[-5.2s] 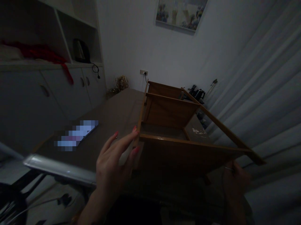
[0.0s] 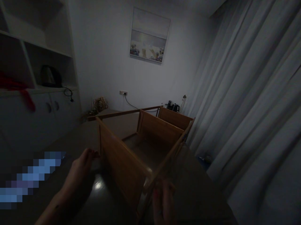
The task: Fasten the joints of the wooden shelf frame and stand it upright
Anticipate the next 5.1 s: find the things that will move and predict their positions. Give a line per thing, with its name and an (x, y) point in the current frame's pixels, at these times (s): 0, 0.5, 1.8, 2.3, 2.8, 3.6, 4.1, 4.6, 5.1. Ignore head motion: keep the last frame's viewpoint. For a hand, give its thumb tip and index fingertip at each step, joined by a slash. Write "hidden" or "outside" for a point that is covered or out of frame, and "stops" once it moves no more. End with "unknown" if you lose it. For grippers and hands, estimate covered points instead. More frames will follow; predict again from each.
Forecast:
metal hex key: hidden (175, 168) hidden hidden (180, 142) hidden hidden (161, 220) hidden
left hand: (95, 152)/(96, 155) (102, 161)/(102, 164) outside (165, 190)/(135, 163) (154, 178)/(136, 159) (114, 166)/(97, 141) (79, 157)/(61, 148) unknown
right hand: (156, 191)/(156, 179) (176, 179)/(174, 171) unknown

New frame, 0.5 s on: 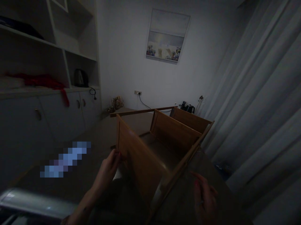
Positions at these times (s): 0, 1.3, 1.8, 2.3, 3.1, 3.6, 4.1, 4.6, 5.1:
metal hex key: (192, 173) hidden hidden (197, 146) hidden hidden (178, 222) hidden hidden
left hand: (122, 154)/(121, 157) outside (183, 192)/(155, 160) (171, 179)/(156, 156) (132, 160)/(119, 135) (104, 148)/(91, 139) unknown

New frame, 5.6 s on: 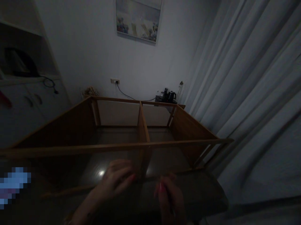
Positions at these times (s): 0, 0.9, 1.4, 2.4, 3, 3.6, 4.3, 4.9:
left hand: (134, 174)/(136, 173) (145, 144)/(148, 144) (146, 142)/(148, 145) (143, 141)/(148, 144) (143, 142)/(148, 144) (144, 142)/(147, 143) (144, 145)/(154, 143) (144, 157)/(144, 127)
right hand: (159, 188)/(153, 195) (153, 155)/(148, 163) (151, 155)/(147, 161) (147, 144)/(148, 160) (151, 147)/(150, 159) (169, 200)/(160, 195) (169, 168)/(161, 178) (164, 169)/(154, 171)

